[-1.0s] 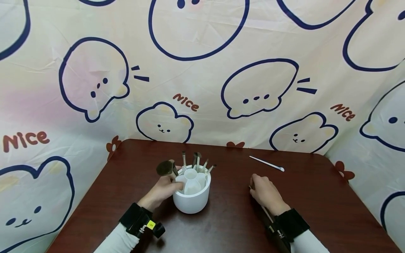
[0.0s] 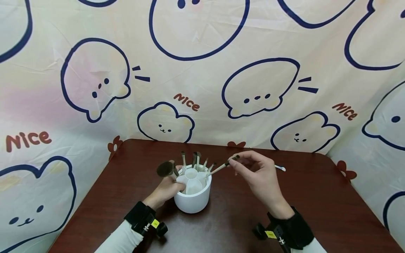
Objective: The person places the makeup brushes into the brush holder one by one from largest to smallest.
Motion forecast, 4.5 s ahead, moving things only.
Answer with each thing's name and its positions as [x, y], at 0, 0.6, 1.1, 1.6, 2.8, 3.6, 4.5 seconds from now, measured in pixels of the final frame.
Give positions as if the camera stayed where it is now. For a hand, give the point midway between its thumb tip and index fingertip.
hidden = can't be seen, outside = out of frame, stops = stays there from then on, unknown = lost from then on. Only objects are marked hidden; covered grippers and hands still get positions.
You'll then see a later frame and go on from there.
small beige makeup brush with dark bristles: [222, 167] [208, 175] [208, 171] stops
thin white makeup brush: [279, 167] [279, 167] [279, 167] [264, 161] [281, 187] [215, 164] [211, 175]
right hand: [239, 161] [222, 172] [237, 162] [274, 165] [282, 176] [239, 161] [218, 178]

